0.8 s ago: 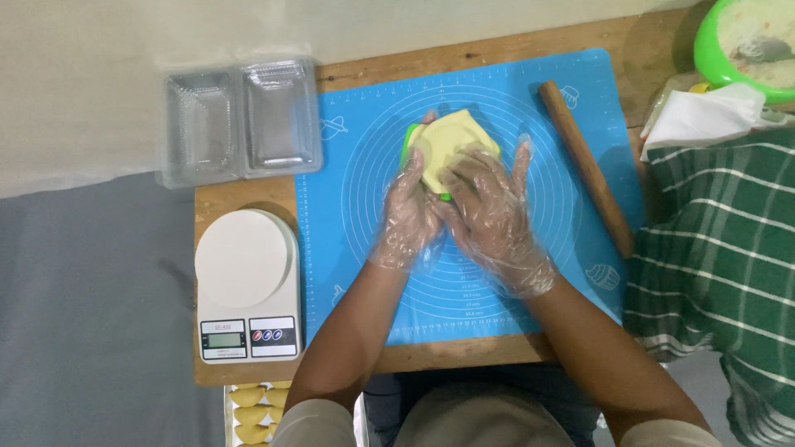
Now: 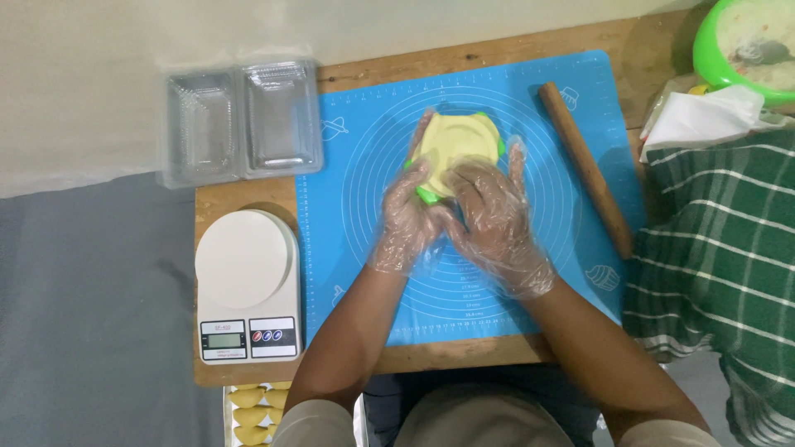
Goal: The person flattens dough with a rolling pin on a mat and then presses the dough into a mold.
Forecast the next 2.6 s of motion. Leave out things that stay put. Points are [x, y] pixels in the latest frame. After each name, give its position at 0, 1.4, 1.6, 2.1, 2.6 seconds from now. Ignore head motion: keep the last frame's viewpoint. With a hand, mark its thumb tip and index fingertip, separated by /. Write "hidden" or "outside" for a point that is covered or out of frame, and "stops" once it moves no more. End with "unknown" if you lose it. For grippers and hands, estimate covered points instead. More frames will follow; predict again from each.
left hand: [428, 157]/[433, 114] [425, 148]/[446, 133] [423, 140]/[448, 127] [432, 145]/[453, 136] [433, 154]/[448, 139]
right hand: [427, 206]/[445, 173] [428, 202]/[442, 166] [438, 194]/[443, 166] [430, 201]/[439, 167] [437, 192]/[448, 170]

